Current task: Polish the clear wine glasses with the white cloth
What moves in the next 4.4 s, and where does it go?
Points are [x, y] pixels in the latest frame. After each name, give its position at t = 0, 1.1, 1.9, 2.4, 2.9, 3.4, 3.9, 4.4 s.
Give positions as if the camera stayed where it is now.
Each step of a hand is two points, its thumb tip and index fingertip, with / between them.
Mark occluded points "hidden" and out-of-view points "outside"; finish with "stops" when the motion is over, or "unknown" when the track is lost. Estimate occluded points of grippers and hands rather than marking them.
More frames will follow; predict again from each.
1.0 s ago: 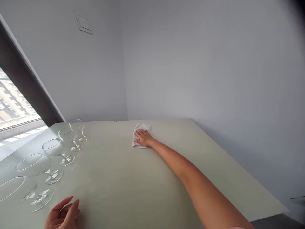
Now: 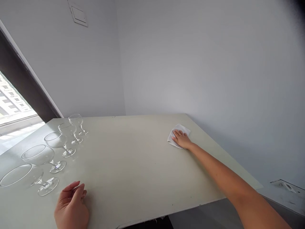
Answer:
white cloth: [178, 136] [198, 170] [158, 149] [148, 159] [149, 158] [155, 162] [153, 145] [132, 156]
clear wine glass: [78, 123] [78, 123] [78, 123] [94, 126] [110, 130] [126, 133] [134, 137] [133, 137]
left hand: [85, 186]/[79, 184] [83, 186]/[80, 184] [94, 138]/[92, 133] unknown
right hand: [172, 137]/[173, 131] [194, 175]/[192, 157] [153, 155]/[152, 148] [145, 156]/[141, 153] [145, 157]/[141, 154] [146, 157]/[146, 158] [161, 135]/[160, 137] [134, 150]/[135, 137]

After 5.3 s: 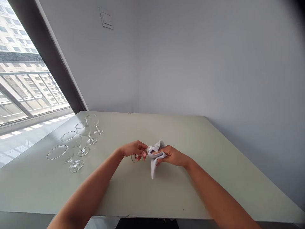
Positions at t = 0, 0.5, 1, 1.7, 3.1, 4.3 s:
white cloth: [156, 156] [156, 147] [153, 149] [165, 138] [156, 147] [159, 146]
clear wine glass: [147, 152] [153, 142] [153, 142] [152, 142] [160, 138] [144, 136]
left hand: [148, 154]/[151, 154] [149, 144]/[148, 144] [149, 144]/[151, 141] [149, 143]/[148, 151] [152, 148]/[155, 142] [147, 136]/[145, 134]
right hand: [160, 159]/[154, 156] [159, 149]/[155, 147] [158, 145]/[155, 145] [168, 142]/[162, 137] [156, 143]/[153, 142] [155, 147]/[153, 145]

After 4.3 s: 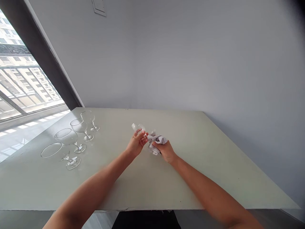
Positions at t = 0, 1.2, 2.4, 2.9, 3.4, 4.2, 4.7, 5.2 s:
white cloth: [157, 142] [149, 162] [147, 164] [145, 164] [152, 166] [158, 151] [158, 147] [155, 151]
clear wine glass: [141, 132] [167, 124] [204, 117] stops
clear wine glass: [90, 120] [90, 120] [90, 120] [101, 120] [112, 120] [136, 128] [147, 135] [152, 139]
left hand: [145, 132]/[143, 131] [152, 144]/[149, 131] [134, 132]/[133, 129] unknown
right hand: [153, 143]/[151, 141] [162, 129]/[162, 131] [145, 160]/[141, 154] [142, 164]/[139, 163] [144, 164]/[144, 162] [159, 139]/[159, 142] [163, 136]/[160, 135] [157, 142]/[153, 144]

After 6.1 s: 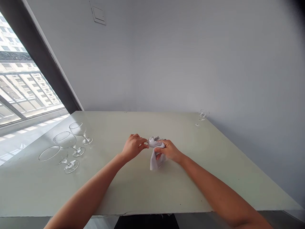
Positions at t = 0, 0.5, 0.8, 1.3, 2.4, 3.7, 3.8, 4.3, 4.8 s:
white cloth: [156, 153] [155, 155] [157, 156] [153, 156] [156, 141] [150, 154] [151, 151] [147, 156] [155, 147]
clear wine glass: [152, 142] [153, 142] [152, 144] [149, 146] [152, 144] [144, 142] [142, 143] [138, 141] [137, 134]
left hand: [147, 146]/[146, 145] [146, 144]/[149, 140] [147, 147]/[148, 145] [147, 148]/[145, 148] [149, 150]/[149, 152] [147, 139]/[146, 133] [147, 139]/[144, 133] [142, 135]/[141, 136] [138, 133]/[137, 129]
right hand: [156, 150]/[155, 149] [156, 146]/[156, 146] [155, 148]/[156, 147] [153, 156]/[149, 152] [156, 144]/[153, 144] [151, 148]/[150, 149] [151, 148]/[149, 148] [151, 160]/[145, 160] [156, 143]/[154, 142]

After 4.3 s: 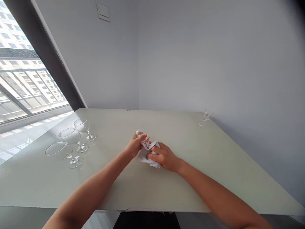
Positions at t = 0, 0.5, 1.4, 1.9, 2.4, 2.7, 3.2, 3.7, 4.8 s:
white cloth: [150, 155] [158, 145] [149, 174] [149, 174] [149, 174] [149, 174] [146, 179] [147, 178] [157, 137]
clear wine glass: [142, 139] [141, 132] [144, 133] [196, 115] [195, 116] stops
clear wine glass: [84, 129] [84, 129] [84, 129] [84, 129] [84, 129] [84, 129] [84, 129] [83, 131] [133, 126]
left hand: [145, 133]/[144, 134] [141, 131]/[140, 127] [149, 139]/[139, 126] [152, 145]/[151, 137] [151, 144]/[152, 140] [151, 144]/[152, 141] [113, 128]/[106, 126] [93, 131]/[81, 134] [135, 129]/[137, 133]
right hand: [153, 158]/[148, 158] [159, 142]/[157, 140] [148, 141]/[149, 141] [188, 121]/[188, 123] unknown

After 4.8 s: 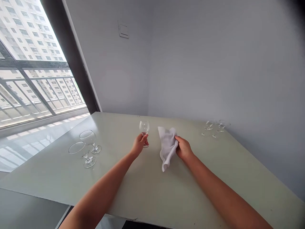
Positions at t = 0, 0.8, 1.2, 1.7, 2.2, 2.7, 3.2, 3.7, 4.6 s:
white cloth: [167, 145] [163, 145] [163, 152] [164, 151] [167, 150] [163, 153] [161, 151] [168, 141] [167, 146]
clear wine glass: [144, 132] [158, 140] [159, 142] [160, 141] [161, 142] [157, 148] [157, 147] [156, 148] [163, 147]
left hand: [146, 135]/[147, 140] [153, 143]/[155, 138] [154, 144]/[157, 138] [156, 146]/[156, 139] [157, 147]/[157, 145] [155, 149]/[154, 154] [154, 148]/[149, 153] [153, 146]/[156, 154] [159, 150]/[160, 148]
right hand: [175, 135]/[177, 140] [165, 146]/[161, 145] [165, 141]/[162, 143] [165, 141]/[164, 142] [166, 143]/[165, 143] [164, 148]/[162, 149] [164, 157]/[159, 154] [176, 146]/[167, 143] [171, 136]/[167, 142]

